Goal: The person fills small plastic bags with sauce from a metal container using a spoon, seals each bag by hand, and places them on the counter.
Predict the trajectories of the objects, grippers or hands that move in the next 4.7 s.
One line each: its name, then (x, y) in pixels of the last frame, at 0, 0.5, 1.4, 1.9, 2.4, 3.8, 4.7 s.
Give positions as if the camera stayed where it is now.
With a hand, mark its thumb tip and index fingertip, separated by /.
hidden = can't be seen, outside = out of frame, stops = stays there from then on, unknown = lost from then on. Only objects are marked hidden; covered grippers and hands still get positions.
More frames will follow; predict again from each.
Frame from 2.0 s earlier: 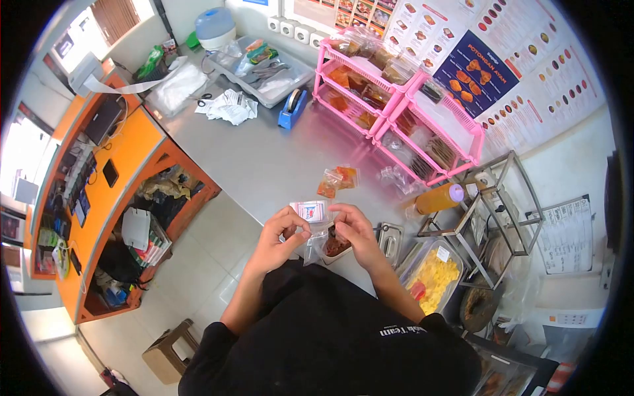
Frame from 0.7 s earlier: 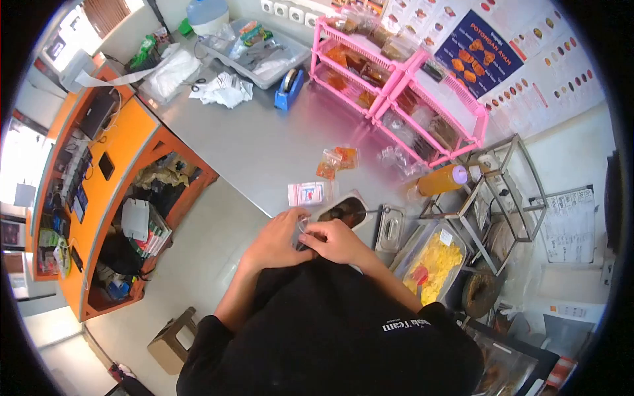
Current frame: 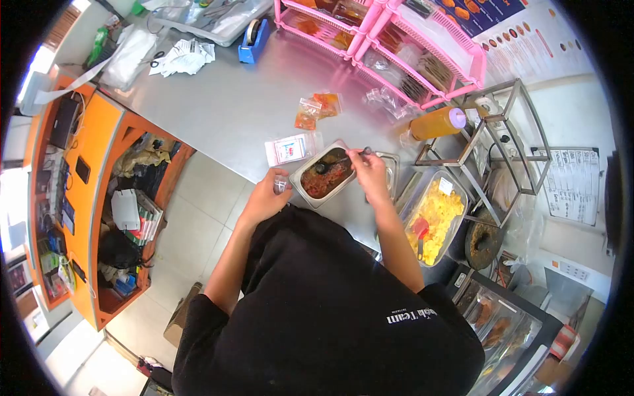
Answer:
small clear plastic zip bag: (280, 184) (284, 191) (288, 198) stops
black long-handled spoon: (341, 160) (327, 183) (330, 189) (336, 179) (328, 186) (355, 174) (338, 186)
left hand: (289, 191)/(286, 175) (294, 196)/(289, 177) (298, 198)/(292, 180) stops
right hand: (350, 154)/(350, 152) (333, 192)/(332, 188) (342, 186)/(334, 187) (346, 187)/(344, 182) (337, 188)/(331, 187) (368, 172)/(360, 172) (361, 182)/(351, 183)

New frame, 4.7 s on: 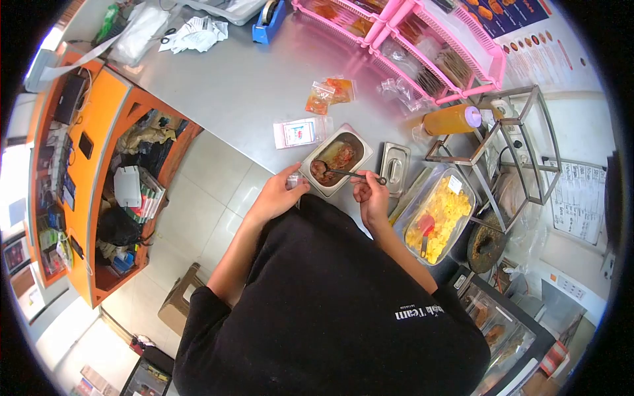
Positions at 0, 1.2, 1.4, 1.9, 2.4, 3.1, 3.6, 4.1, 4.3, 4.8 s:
small clear plastic zip bag: (294, 182) (300, 177) (310, 173) (337, 163) (341, 157) (324, 165) (306, 161) (325, 171) stops
black long-handled spoon: (347, 173) (366, 168) (373, 164) (379, 158) (376, 170) (354, 180) (387, 147) (364, 154) (355, 161) (360, 161)
left hand: (304, 186)/(299, 164) (310, 189)/(304, 145) (314, 187)/(312, 139) (337, 178)/(351, 129) (348, 176)/(358, 126) (334, 184)/(336, 141) (312, 173)/(309, 132) (324, 180)/(322, 138) (330, 184)/(322, 141) (324, 180)/(306, 132)
right hand: (370, 172)/(360, 172) (396, 165)/(384, 166) (404, 161)/(393, 163) (410, 150)/(397, 153) (382, 173)/(379, 167) (367, 197)/(368, 189) (414, 137)/(402, 142) (369, 155)/(366, 153) (358, 162)/(357, 159) (369, 167)/(369, 156)

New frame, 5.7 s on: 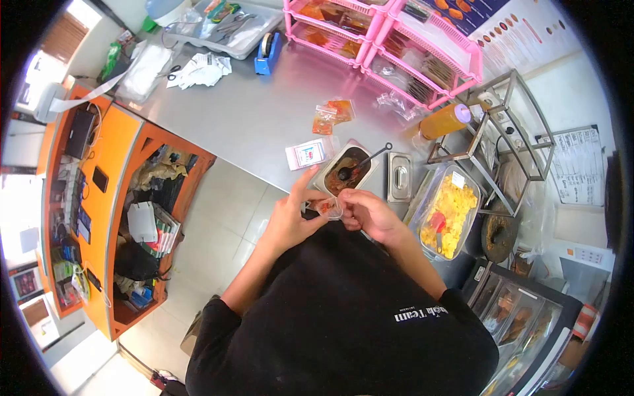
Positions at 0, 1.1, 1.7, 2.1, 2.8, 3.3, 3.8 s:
small clear plastic zip bag: (325, 207) (293, 245) (288, 246) (274, 243) (274, 238) (265, 237) (243, 234)
left hand: (327, 214)/(312, 164) (282, 262)/(288, 246) (280, 254)/(279, 251) (261, 255)/(262, 249) (266, 239)/(261, 238) (257, 240)/(251, 239) (237, 239)/(235, 239)
right hand: (346, 194)/(342, 204) (303, 229)/(295, 224) (301, 237)/(295, 230) (278, 226)/(277, 223) (279, 234)/(277, 231) (273, 234)/(272, 231) (257, 246)/(245, 233)

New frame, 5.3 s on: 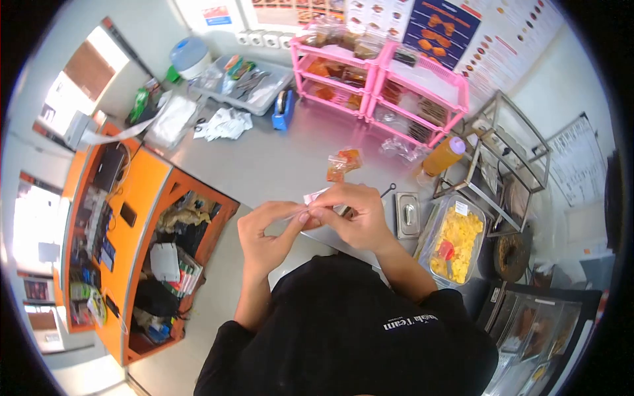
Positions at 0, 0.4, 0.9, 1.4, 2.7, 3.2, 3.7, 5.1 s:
small clear plastic zip bag: (308, 215) (354, 211) (363, 182) (339, 176) (326, 157) stops
black long-handled spoon: (384, 193) (384, 193) (384, 193) (384, 193) (384, 193) (384, 193) (369, 198) (357, 231)
small clear plastic zip bag: hidden hidden hidden hidden (303, 173) (304, 189) (324, 202) (333, 216)
left hand: (304, 215)/(300, 208) (362, 192)/(361, 185) (365, 167)/(363, 160) (327, 161)/(326, 156) (311, 155)/(306, 162) (307, 205)/(313, 193) (325, 216)/(325, 202) (332, 227)/(333, 214)
right hand: (316, 211)/(314, 206) (373, 194)/(372, 187) (385, 163)/(385, 160) (350, 159)/(349, 158) (319, 172)/(315, 184) (300, 190)/(302, 193) (375, 183)/(379, 191) (365, 232)/(358, 231)

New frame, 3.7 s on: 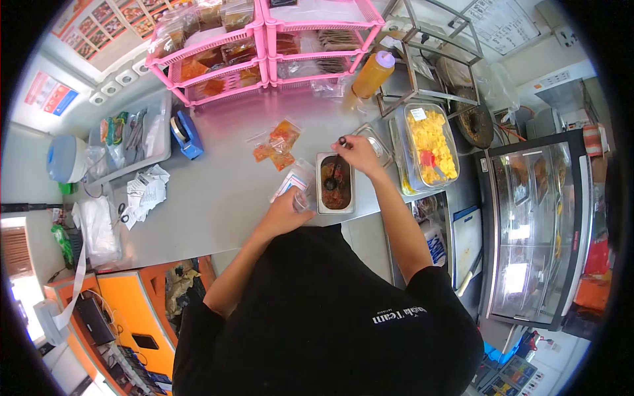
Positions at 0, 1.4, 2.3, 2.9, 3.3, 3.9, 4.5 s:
black long-handled spoon: (336, 164) (347, 202) (361, 191) (359, 190) (370, 184) (360, 180) (358, 178)
small clear plastic zip bag: (301, 202) (315, 205) (311, 197) (311, 196) (315, 182) (311, 200) (305, 208)
left hand: (313, 214)/(302, 200) (323, 216)/(314, 202) (316, 211)/(310, 194) (314, 212)/(308, 194) (320, 197)/(317, 181) (313, 214)/(309, 199) (312, 222)/(305, 207)
right hand: (333, 146)/(339, 150) (356, 198)/(348, 200) (383, 193)/(374, 193) (383, 191)/(372, 192) (398, 179)/(387, 182) (374, 165)/(366, 176) (379, 166)/(368, 174)

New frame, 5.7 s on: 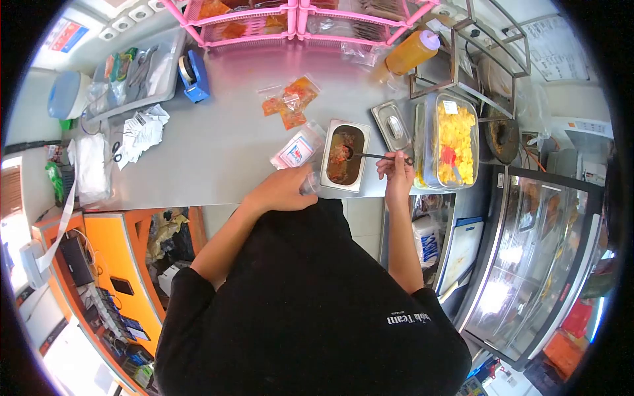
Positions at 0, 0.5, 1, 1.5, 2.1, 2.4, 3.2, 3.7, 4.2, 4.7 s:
black long-handled spoon: (373, 156) (391, 151) (355, 137) (357, 157) (358, 167) (362, 157) (372, 152) (398, 148) (387, 159) (371, 184)
small clear plastic zip bag: (311, 183) (323, 162) (315, 183) (330, 174) (329, 187) (330, 185) (328, 183) (352, 174) (348, 160) (338, 160)
left hand: (313, 198)/(307, 181) (327, 179)/(320, 158) (327, 199)/(306, 170) (346, 188)/(317, 171) (346, 194)/(317, 184) (349, 192)/(318, 183) (340, 194)/(320, 172) (359, 187)/(350, 162) (353, 173)/(346, 151) (346, 174)/(342, 150)
right hand: (402, 152)/(387, 155) (425, 149)/(410, 152) (354, 140)/(355, 136) (362, 141)/(362, 150) (365, 163)/(363, 166) (378, 138)/(371, 147) (397, 140)/(388, 146) (432, 135)/(417, 142) (412, 151)/(399, 155) (379, 202)/(382, 192)

